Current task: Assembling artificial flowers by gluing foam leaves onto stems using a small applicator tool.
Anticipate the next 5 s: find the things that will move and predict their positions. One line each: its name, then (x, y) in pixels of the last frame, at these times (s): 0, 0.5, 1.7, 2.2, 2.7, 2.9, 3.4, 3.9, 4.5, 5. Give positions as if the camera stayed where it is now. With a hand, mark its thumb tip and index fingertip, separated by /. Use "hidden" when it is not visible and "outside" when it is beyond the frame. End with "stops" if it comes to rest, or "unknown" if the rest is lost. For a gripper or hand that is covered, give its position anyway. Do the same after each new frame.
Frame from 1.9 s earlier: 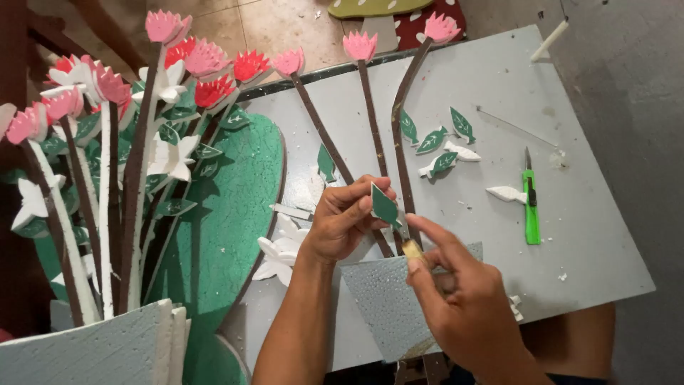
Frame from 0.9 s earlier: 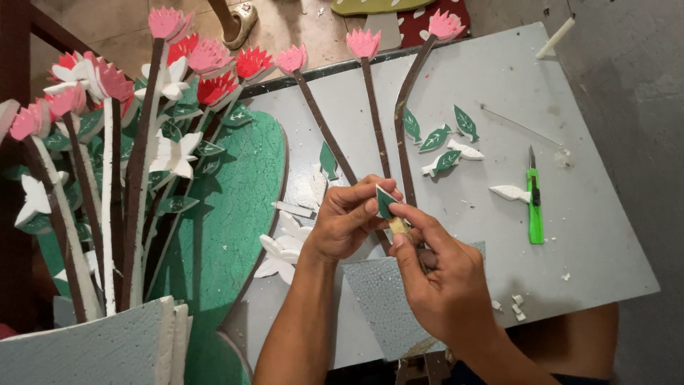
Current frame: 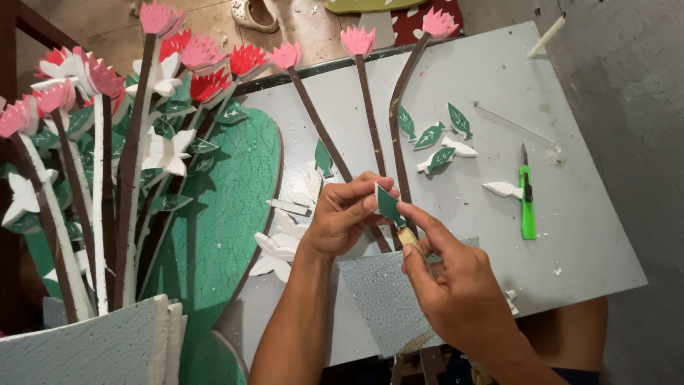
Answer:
green foam leaf: (388, 205) (381, 205) (385, 208) (386, 209) (384, 209) (384, 210) (384, 211) (386, 211) (381, 205) (376, 196)
wooden-handled carving tool: (414, 246) (425, 234) (411, 232) (410, 233) (413, 240) (413, 240) (413, 242) (412, 245) (406, 240) (413, 244)
left hand: (375, 201)/(392, 183) (370, 198)/(387, 178) (372, 201)/(390, 180) (374, 201)/(391, 182) (373, 203)/(388, 184) (374, 204)/(390, 185) (373, 204)/(389, 186) (374, 204)/(391, 186) (370, 197)/(386, 178) (364, 192)/(378, 174)
right hand: (407, 254)/(397, 205) (416, 228)/(406, 201) (401, 226)/(391, 207) (400, 229)/(392, 210) (403, 238)/(391, 217) (403, 238)/(391, 219) (403, 240)/(396, 230) stops

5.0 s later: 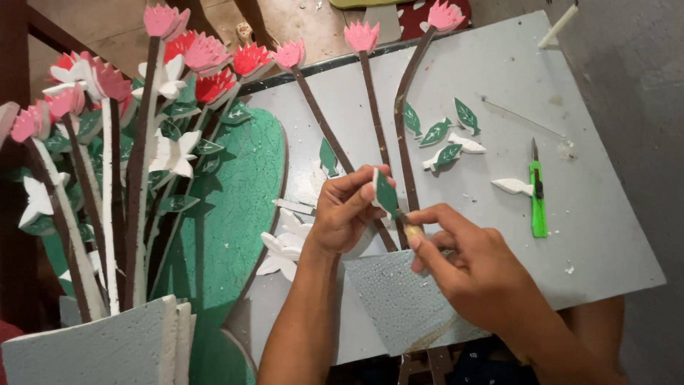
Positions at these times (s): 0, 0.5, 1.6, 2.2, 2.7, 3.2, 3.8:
green foam leaf: (385, 194) (376, 184) (388, 192) (389, 195) (389, 196) (394, 200) (394, 204)
wooden-handled carving tool: (423, 242) (398, 243) (418, 232) (419, 234) (416, 231) (421, 234) (447, 270)
left hand: (372, 190)/(386, 171) (366, 186)/(377, 166) (377, 193)/(393, 178) (377, 195)/(393, 180) (378, 197)/(390, 181) (382, 201)/(394, 183) (381, 202)/(396, 182)
right hand: (414, 241)/(405, 230) (378, 244)/(388, 184) (404, 231)/(399, 201) (404, 231)/(397, 201) (405, 232)/(396, 203) (412, 234)/(399, 205) (423, 221)/(406, 214)

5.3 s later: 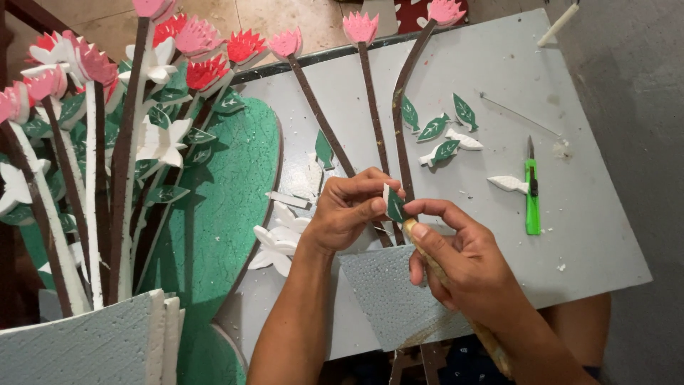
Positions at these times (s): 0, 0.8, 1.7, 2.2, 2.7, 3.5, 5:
wooden-handled carving tool: (442, 277) (411, 271) (430, 253) (419, 243) (421, 245) (449, 273) (443, 276)
right hand: (414, 229)/(400, 216) (398, 266)/(380, 231) (406, 243)/(403, 211) (410, 246)/(401, 213) (414, 246)/(404, 214) (427, 227)/(406, 219) (426, 232)/(405, 218)

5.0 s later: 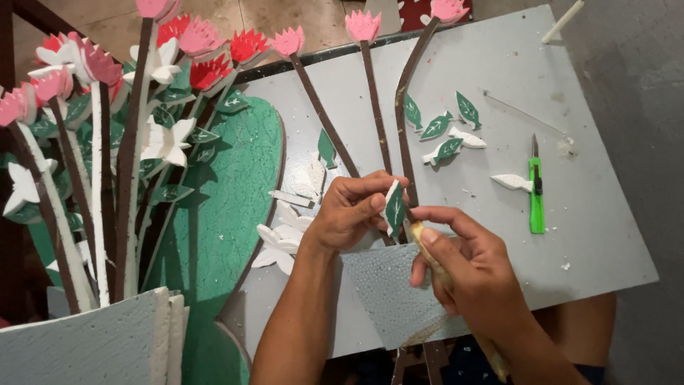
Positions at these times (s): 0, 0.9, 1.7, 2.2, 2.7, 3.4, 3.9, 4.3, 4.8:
green foam leaf: (395, 207) (394, 207) (394, 207) (386, 196) (383, 188) (385, 193) (388, 196) (389, 198) (391, 201)
wooden-handled carving tool: (442, 276) (433, 272) (418, 244) (415, 283) (432, 262) (423, 254) (425, 259) (426, 259) (432, 268)
left hand: (384, 200)/(404, 182) (383, 200)/(402, 182) (384, 201)/(402, 182) (375, 195)/(391, 173) (369, 188)/(384, 171) (372, 193)/(387, 177) (375, 198)/(390, 181) stops
right hand: (426, 232)/(405, 218) (417, 231)/(397, 213) (412, 239)/(395, 212) (388, 283)/(384, 220) (423, 217)/(406, 218) (414, 215)/(399, 205) (416, 219)/(400, 211) (415, 226)/(401, 213) (422, 225)/(404, 211)

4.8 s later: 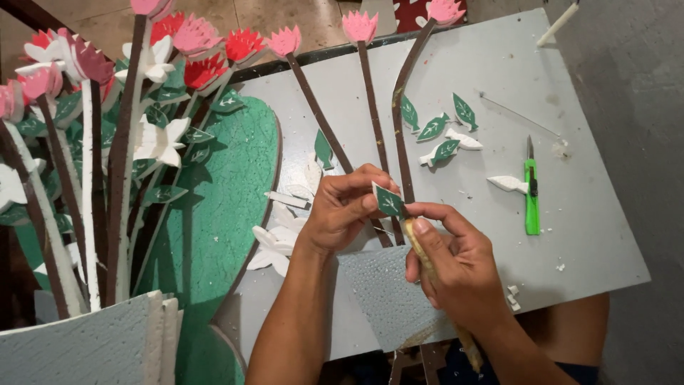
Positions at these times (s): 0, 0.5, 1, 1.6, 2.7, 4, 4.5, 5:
wooden-handled carving tool: (429, 268) (424, 265) (435, 276) (434, 278) (436, 278) (417, 250) (418, 254) (423, 245)
left hand: (375, 200)/(389, 183) (374, 201)/(387, 185) (372, 198)/(390, 179) (376, 202)/(392, 184) (381, 206)/(393, 186) (380, 196)/(398, 175) (373, 189)/(390, 168) (371, 187)/(390, 168)
right hand: (418, 226)/(400, 212) (413, 227)/(399, 216) (416, 226)/(405, 220) (415, 225)/(403, 220) (412, 232)/(402, 227) (414, 248)/(407, 203) (423, 251)/(403, 223) (399, 235)/(395, 210)

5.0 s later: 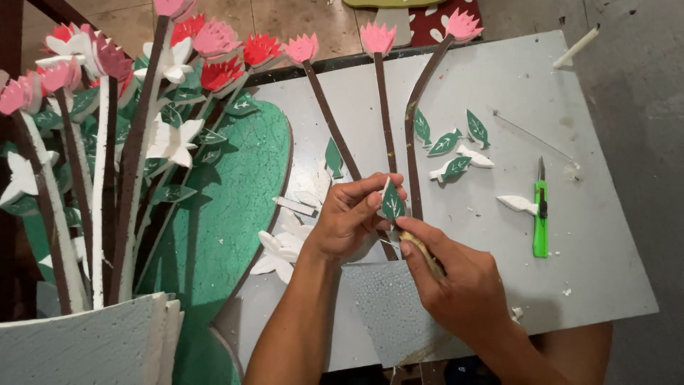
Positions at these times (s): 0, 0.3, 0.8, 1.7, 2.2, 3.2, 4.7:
green foam leaf: (392, 202) (393, 205) (393, 207) (400, 215) stops
wooden-handled carving tool: (430, 260) (429, 260) (432, 261) (423, 252) (423, 249) (448, 282) (452, 284)
left hand: (380, 197)/(400, 180) (382, 200)/(403, 183) (381, 203)/(402, 187) (390, 209)/(409, 194) (391, 209)/(408, 193) (394, 206)/(412, 190) (388, 205)/(411, 190)
right hand: (406, 248)/(403, 222) (405, 247)/(402, 223) (406, 250)/(401, 224) (414, 253)/(403, 229) (418, 250)/(403, 231) (419, 241)/(403, 229) (423, 241)/(403, 229)

